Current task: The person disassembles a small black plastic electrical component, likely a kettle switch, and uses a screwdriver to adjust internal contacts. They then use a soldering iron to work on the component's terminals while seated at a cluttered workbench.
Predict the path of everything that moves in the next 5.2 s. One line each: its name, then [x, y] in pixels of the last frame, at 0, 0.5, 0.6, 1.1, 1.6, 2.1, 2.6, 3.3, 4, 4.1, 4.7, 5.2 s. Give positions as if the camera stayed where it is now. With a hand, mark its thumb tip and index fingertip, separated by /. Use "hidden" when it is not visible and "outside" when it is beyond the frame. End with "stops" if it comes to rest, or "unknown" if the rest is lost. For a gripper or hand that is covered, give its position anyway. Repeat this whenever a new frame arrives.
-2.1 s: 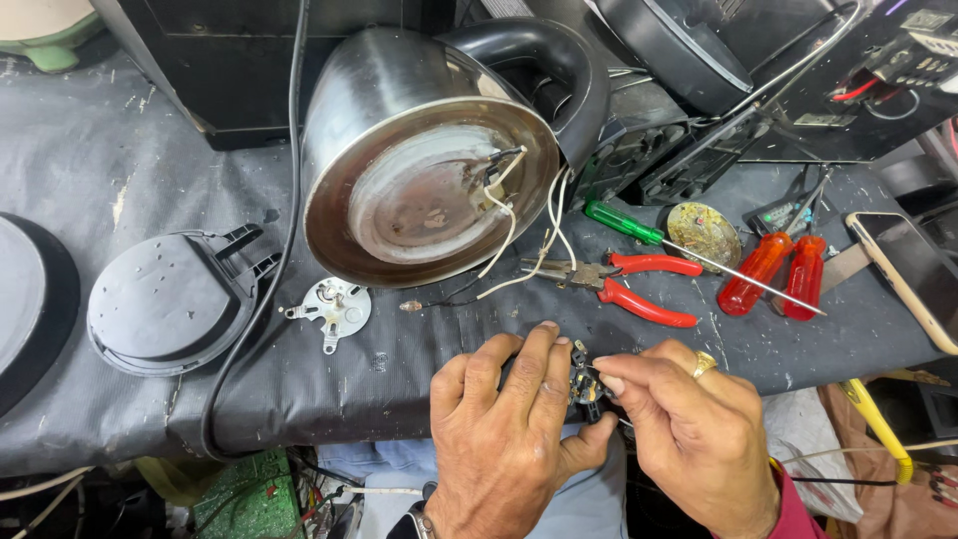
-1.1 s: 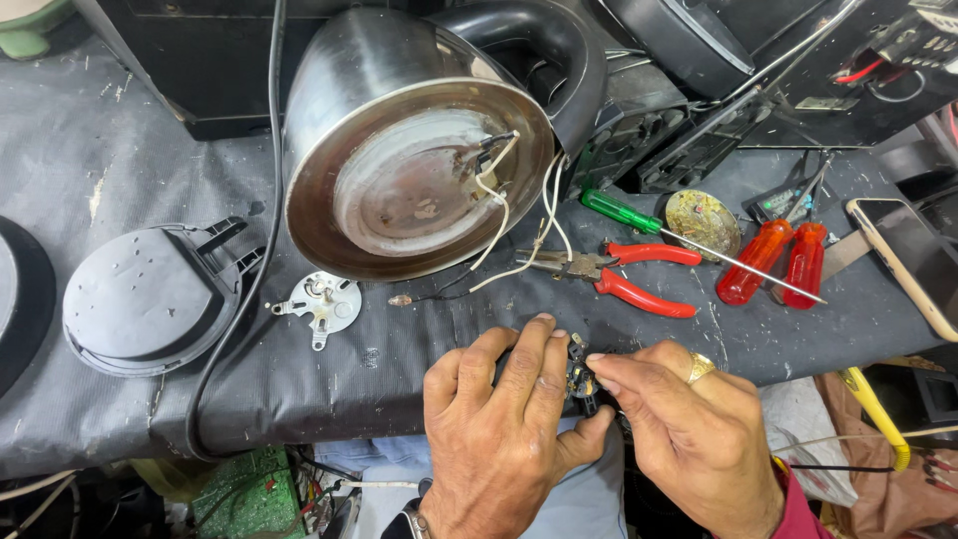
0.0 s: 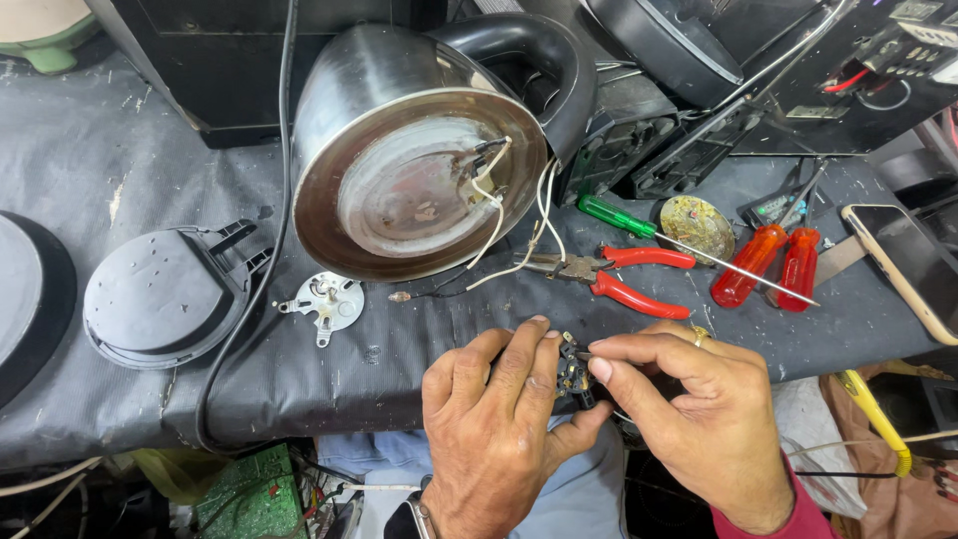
thin metal scalpel blade: [584, 353] [576, 352] [576, 351] [579, 354] [576, 351] [567, 361] [571, 352] [569, 360] [572, 371] [578, 369] [573, 366] [587, 356]
left hand: [591, 399]/[552, 335] [593, 394]/[548, 336] [593, 398]/[548, 335] [587, 412]/[552, 338] [587, 417]/[549, 337] [589, 426]/[545, 340] [585, 427]/[544, 340] [581, 424]/[543, 337] [582, 426]/[546, 336] [581, 426]/[546, 338] [583, 421]/[547, 333] [585, 419]/[552, 331]

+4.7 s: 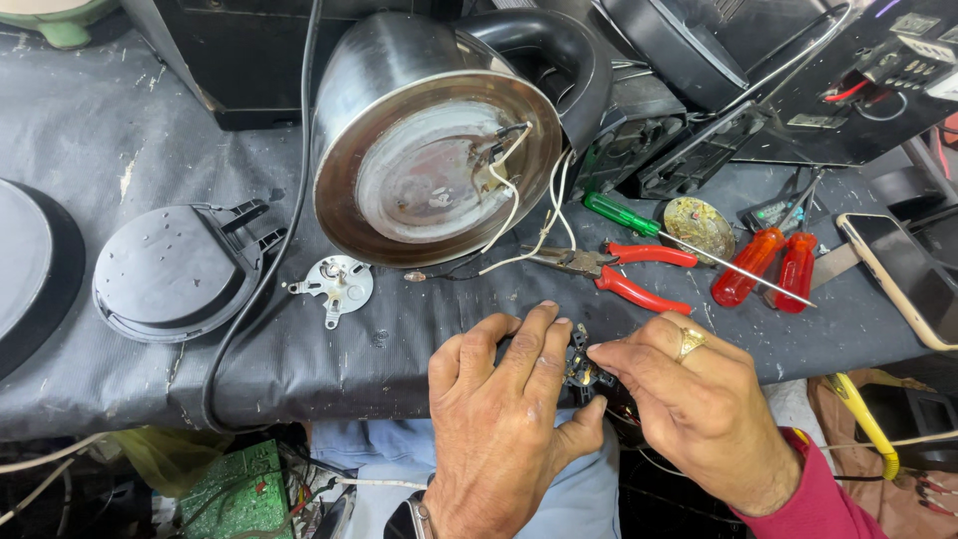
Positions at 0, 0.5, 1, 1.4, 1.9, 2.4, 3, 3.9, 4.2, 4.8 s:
black plastic kettle switch with brass contacts: [582, 370] [587, 371] [604, 348] [605, 345] [602, 346] [595, 339] stops
thin metal scalpel blade: [585, 355] [598, 346] [707, 327] [712, 333] [671, 353] [610, 351] [602, 351] [604, 347] [606, 342] [622, 333]
left hand: [594, 409]/[562, 322] [596, 408]/[567, 319] [587, 378]/[585, 299] [620, 413]/[574, 287] [618, 394]/[596, 298] [615, 382]/[586, 299] [611, 380]/[579, 296] [613, 375]/[579, 295] [613, 378]/[580, 295] [625, 378]/[575, 299]
right hand: [619, 366]/[602, 347] [619, 359]/[617, 341] [724, 334]/[734, 324] [726, 340]/[739, 328] [692, 359]/[690, 342] [622, 366]/[642, 359] [618, 367]/[631, 360] [621, 352]/[635, 353] [621, 347]/[639, 345] [643, 341]/[663, 328]

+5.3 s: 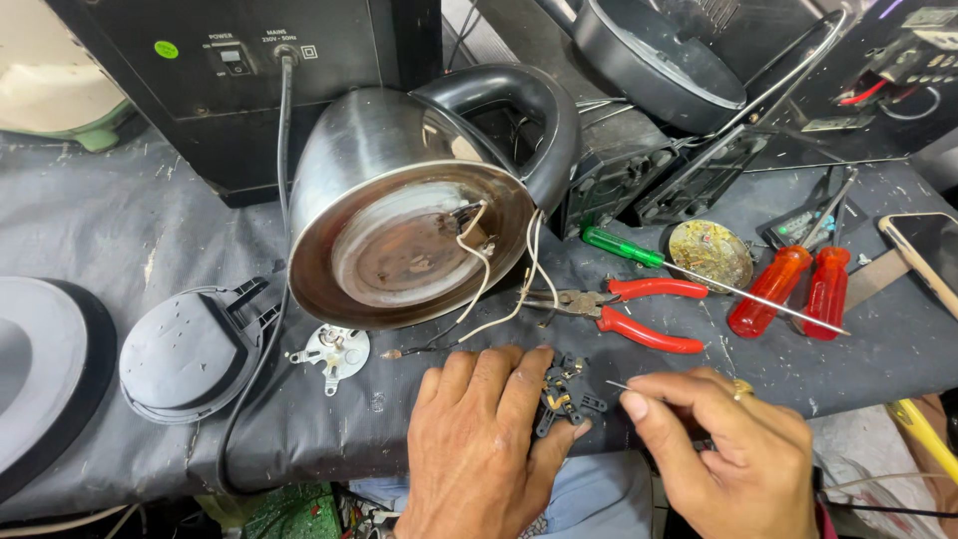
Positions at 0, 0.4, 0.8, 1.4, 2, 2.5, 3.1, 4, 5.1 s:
thin metal scalpel blade: [617, 385] [576, 386] [566, 382] [563, 381] [564, 379] [563, 380] [561, 384] [560, 382] [572, 382]
left hand: [583, 432]/[541, 344] [568, 420]/[541, 358] [558, 414]/[530, 354] stops
right hand: [633, 391]/[642, 376] [597, 397]/[595, 374] [591, 392]/[585, 371] [596, 400]/[576, 374] [590, 389]/[581, 369] [594, 389]/[581, 368] [592, 394]/[575, 374] [589, 394]/[579, 374] [593, 385]/[596, 375]

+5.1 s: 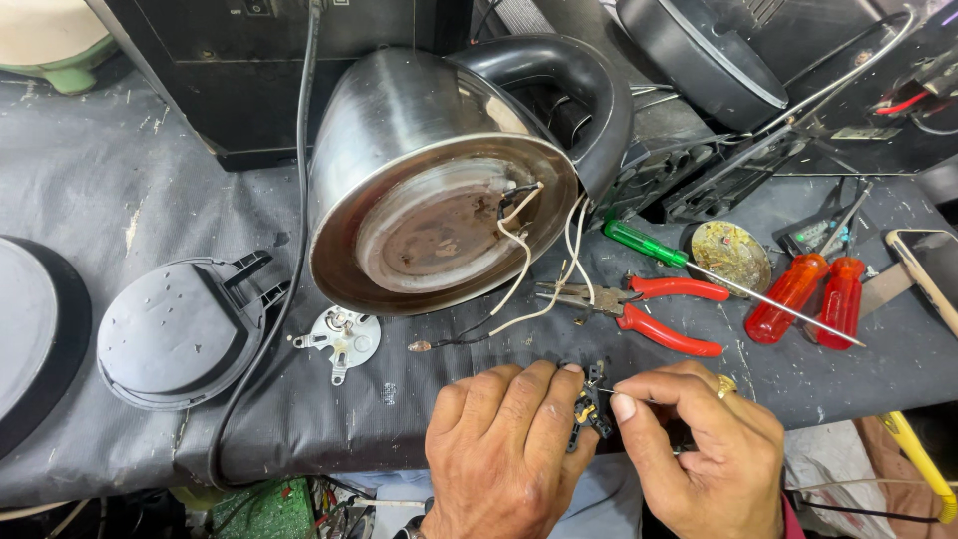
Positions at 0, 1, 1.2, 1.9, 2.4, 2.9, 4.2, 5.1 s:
thin metal scalpel blade: [605, 389] [598, 389] [595, 388] [599, 378] [598, 379] [600, 383] [740, 326] [795, 228]
right hand: [626, 394]/[632, 385] [612, 391]/[618, 383] [614, 390]/[618, 383] [614, 384]/[613, 375] [612, 387]/[612, 374] [618, 392]/[614, 392] [770, 352]/[757, 330] [807, 235]/[808, 226]

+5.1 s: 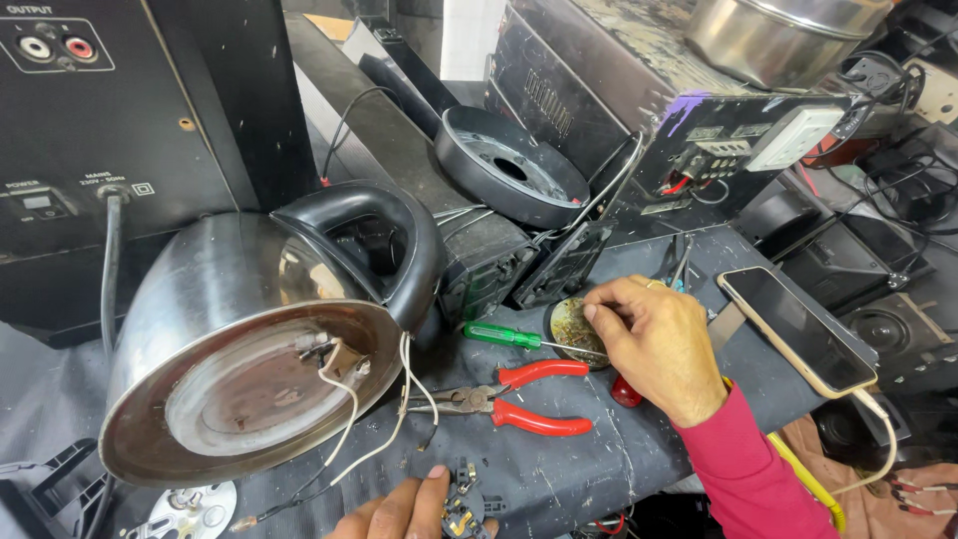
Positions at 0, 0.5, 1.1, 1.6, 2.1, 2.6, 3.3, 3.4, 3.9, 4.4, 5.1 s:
black plastic kettle switch with brass contacts: [463, 506] [470, 509] [471, 509] [466, 509] [445, 506] stops
thin metal scalpel blade: [584, 304] [585, 305] [579, 303] [581, 309] [520, 477] [475, 480] [470, 492] [472, 491] [488, 470] [475, 480] [469, 490]
left hand: [476, 511]/[430, 471] [472, 510]/[434, 473] [444, 506]/[431, 475] [471, 517]/[432, 469] [464, 537]/[409, 466] outside/[404, 471] stops
right hand: [593, 308]/[592, 300] [592, 310]/[595, 298] [586, 307]/[591, 299] [585, 314]/[590, 303] [545, 474]/[545, 457] [494, 488]/[495, 469] [493, 500]/[489, 486] [498, 501]/[493, 485] [514, 478]/[504, 461] [498, 491]/[494, 472] [493, 494]/[492, 479]

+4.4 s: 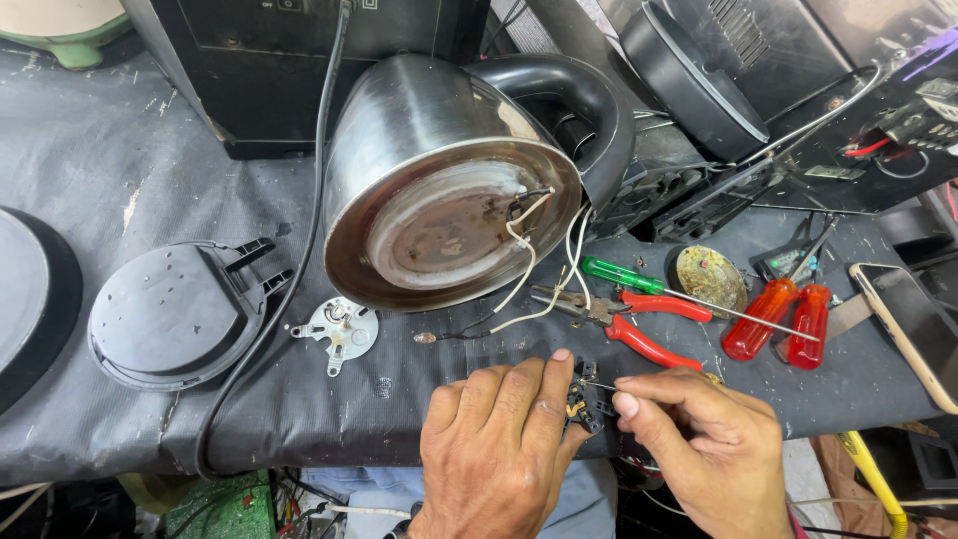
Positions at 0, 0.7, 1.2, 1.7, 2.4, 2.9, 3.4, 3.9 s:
black plastic kettle switch with brass contacts: [584, 398] [584, 400] [580, 402] [581, 404] [581, 397] [578, 398] [588, 402] [606, 393]
thin metal scalpel blade: [602, 386] [606, 392] [602, 396] [600, 394] [614, 394] [608, 394] [654, 385] [620, 375]
left hand: [582, 437]/[561, 353] [582, 436]/[561, 353] [586, 429]/[560, 353] [585, 433]/[562, 353] [582, 434]/[559, 351] [581, 431]/[556, 350] [585, 428]/[568, 347] [610, 412]/[590, 338]
right hand: [624, 404]/[624, 386] [629, 405]/[639, 391] [622, 420]/[627, 402] [619, 419]/[624, 401] [628, 409]/[638, 395] [629, 408]/[636, 392] [697, 396]/[712, 382] [728, 393]/[744, 380]

